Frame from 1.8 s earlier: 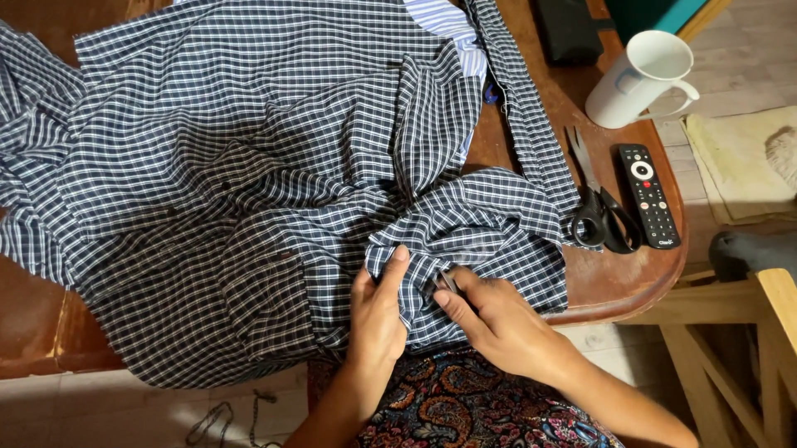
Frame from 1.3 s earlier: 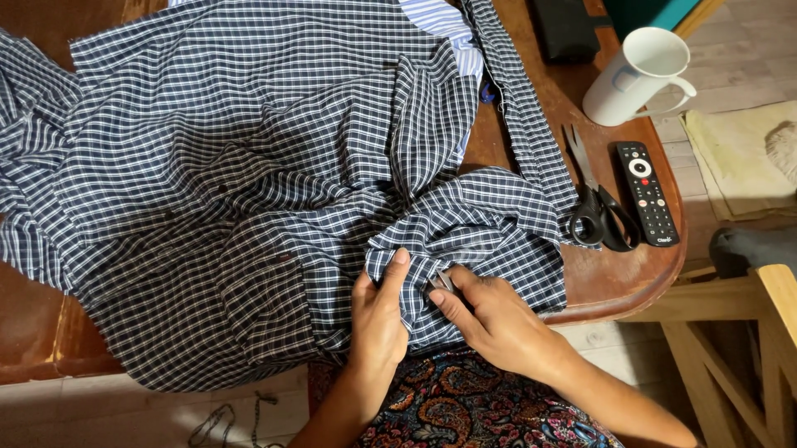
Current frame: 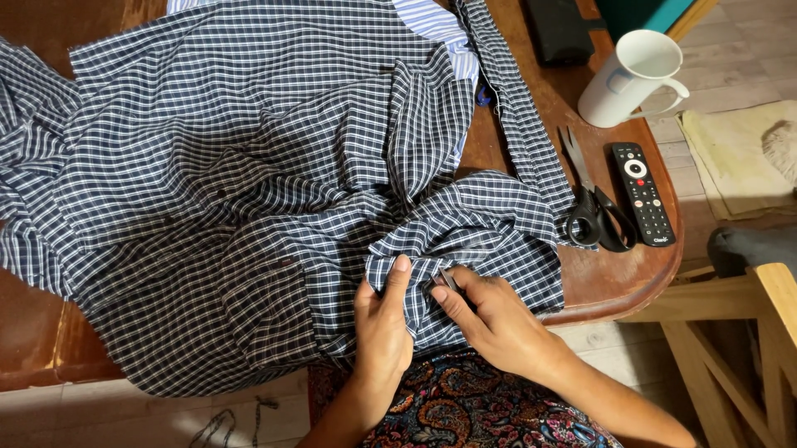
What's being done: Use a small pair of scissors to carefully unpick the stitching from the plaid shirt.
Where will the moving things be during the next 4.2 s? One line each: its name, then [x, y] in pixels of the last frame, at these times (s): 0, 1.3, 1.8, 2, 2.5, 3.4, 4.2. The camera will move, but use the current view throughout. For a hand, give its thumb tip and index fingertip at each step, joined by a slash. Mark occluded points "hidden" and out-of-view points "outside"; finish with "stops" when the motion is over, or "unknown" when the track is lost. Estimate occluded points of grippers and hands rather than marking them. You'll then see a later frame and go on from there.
left hand: [403, 264]/[389, 265] [404, 262]/[367, 287] [405, 264]/[370, 287] [405, 265]/[370, 288] [406, 268]/[398, 266] [430, 260]/[384, 278] [433, 260]/[399, 271]

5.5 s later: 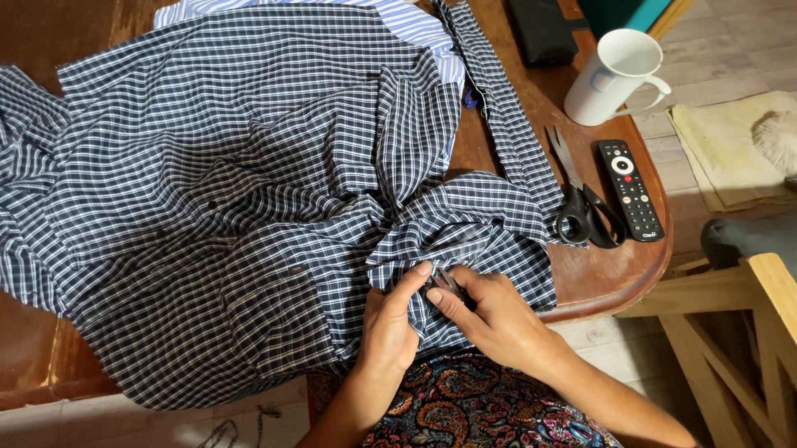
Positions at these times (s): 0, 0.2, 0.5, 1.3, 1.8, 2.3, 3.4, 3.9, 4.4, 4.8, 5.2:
navy and white plaid shirt: [276, 199] [277, 199] [277, 199] [277, 199] [277, 200] [273, 206] [263, 212] stops
small black thread snips: [448, 284] [447, 285] [449, 284] [450, 283] [448, 288] [480, 270] [470, 276] stops
left hand: [429, 267]/[417, 268] [428, 264]/[388, 286] [429, 267]/[430, 267] [429, 267]/[436, 270] [427, 263]/[424, 269] [422, 271]/[404, 277] [430, 281]/[421, 294] [429, 286]/[421, 298] [426, 279]/[418, 290] stops
right hand: [432, 297]/[454, 312] [431, 298]/[448, 312] [432, 296]/[454, 313] [433, 295]/[450, 311] [431, 304]/[445, 314] [476, 277]/[473, 283] [456, 284]/[465, 289] [452, 280]/[468, 287] [454, 280]/[469, 287] [452, 279]/[471, 287] [453, 281]/[479, 287]

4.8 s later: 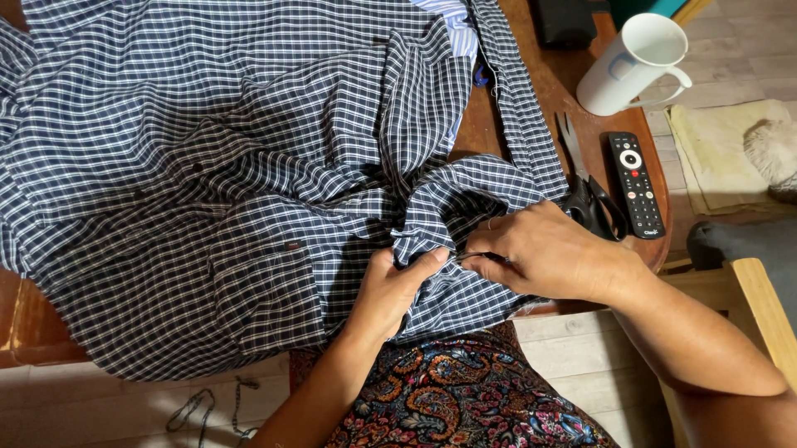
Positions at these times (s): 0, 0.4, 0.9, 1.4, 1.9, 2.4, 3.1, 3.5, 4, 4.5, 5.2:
small black thread snips: [481, 256] [481, 257] [480, 258] [479, 258] [479, 257] [481, 259] [483, 254] [484, 254] [479, 254] [505, 245] [496, 275]
left hand: [434, 257]/[425, 268] [435, 255]/[425, 264] [435, 255]/[425, 263] [439, 255]/[427, 265] [438, 258]/[427, 266] [438, 258]/[427, 266] [446, 257]/[429, 264] [452, 279]/[440, 273] [453, 277]/[441, 271] [447, 276]/[433, 273] [449, 266]/[414, 269]
right hand: [465, 259]/[484, 268] [466, 260]/[492, 269] [470, 260]/[500, 271] [469, 261]/[500, 271] [467, 261]/[499, 272] [469, 261]/[498, 273] [470, 265]/[499, 276] [474, 263]/[488, 278] [468, 263]/[469, 272] [495, 253]/[504, 261] [450, 284]/[463, 272]

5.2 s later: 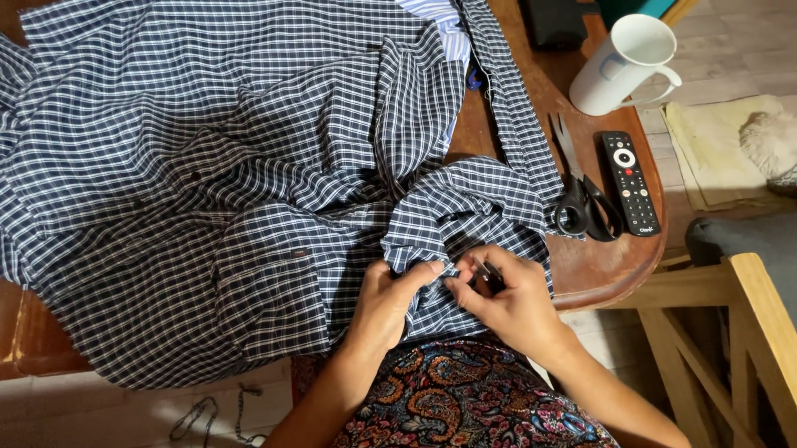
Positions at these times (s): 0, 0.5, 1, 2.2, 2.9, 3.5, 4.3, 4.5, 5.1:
small black thread snips: [488, 275] [490, 276] [492, 275] [491, 273] [535, 282] [514, 278] [607, 225] [636, 226] [490, 264]
left hand: [443, 267]/[409, 271] [453, 266]/[435, 274] [456, 265]/[430, 279] [460, 261]/[425, 271] [440, 260]/[423, 269] [440, 253]/[422, 263] [421, 249]/[398, 258] [423, 245]/[400, 255] [428, 242]/[407, 251]
right hand: [443, 285]/[456, 273] [448, 272]/[458, 270] [455, 270]/[462, 271] [457, 264]/[465, 269] [499, 278]/[502, 281] [494, 274]/[495, 274] [573, 216]/[570, 225] [606, 203]/[609, 227] [448, 262]/[436, 257]

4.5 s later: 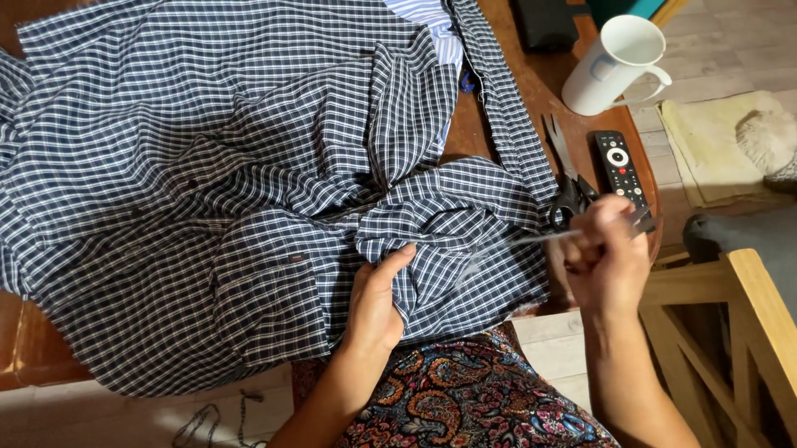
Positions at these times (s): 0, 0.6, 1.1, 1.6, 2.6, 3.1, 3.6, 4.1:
navy and white plaid shirt: [265, 184] [269, 186] [269, 188] [272, 189] [212, 196] [218, 202] [217, 199] [241, 202]
small black thread snips: [630, 224] [486, 264] [515, 264] [555, 227] [418, 115] [451, 108] [478, 108] [549, 255]
left hand: [419, 247]/[397, 257] [424, 243]/[404, 253] [361, 239]/[352, 253] [342, 217]/[318, 235] [278, 176]/[292, 218] [294, 282]/[298, 294] [166, 196]/[172, 246] [402, 426]/[365, 352]
right hand: [599, 202]/[604, 226] [444, 263]/[432, 258] [476, 265]/[482, 254] [521, 211]/[518, 208] [380, 110]/[391, 141] [441, 109]/[425, 127] [446, 106]/[470, 114] [502, 267]/[514, 256]

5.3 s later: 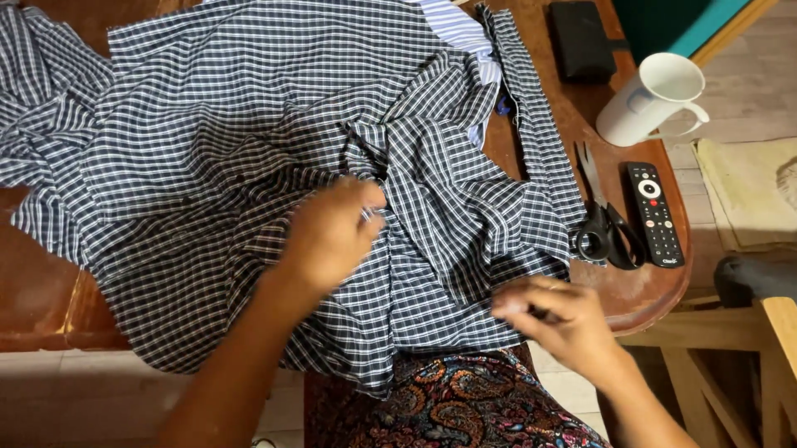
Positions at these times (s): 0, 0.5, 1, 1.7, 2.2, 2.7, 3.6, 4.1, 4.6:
small black thread snips: [536, 310] [457, 238] [450, 240] [474, 290] [480, 294] stops
left hand: [375, 217]/[380, 205] [386, 232]/[394, 229] [277, 182]/[293, 170] [404, 250]/[398, 258] [408, 254]/[401, 257] [378, 202]/[383, 197] [438, 287]/[430, 288] [438, 285]/[432, 287] [437, 281]/[432, 284]
right hand: [502, 317]/[496, 312] [427, 234]/[427, 228] [422, 238]/[422, 233] [446, 300]/[450, 284] [454, 312]/[461, 289] [457, 314]/[463, 286] stops

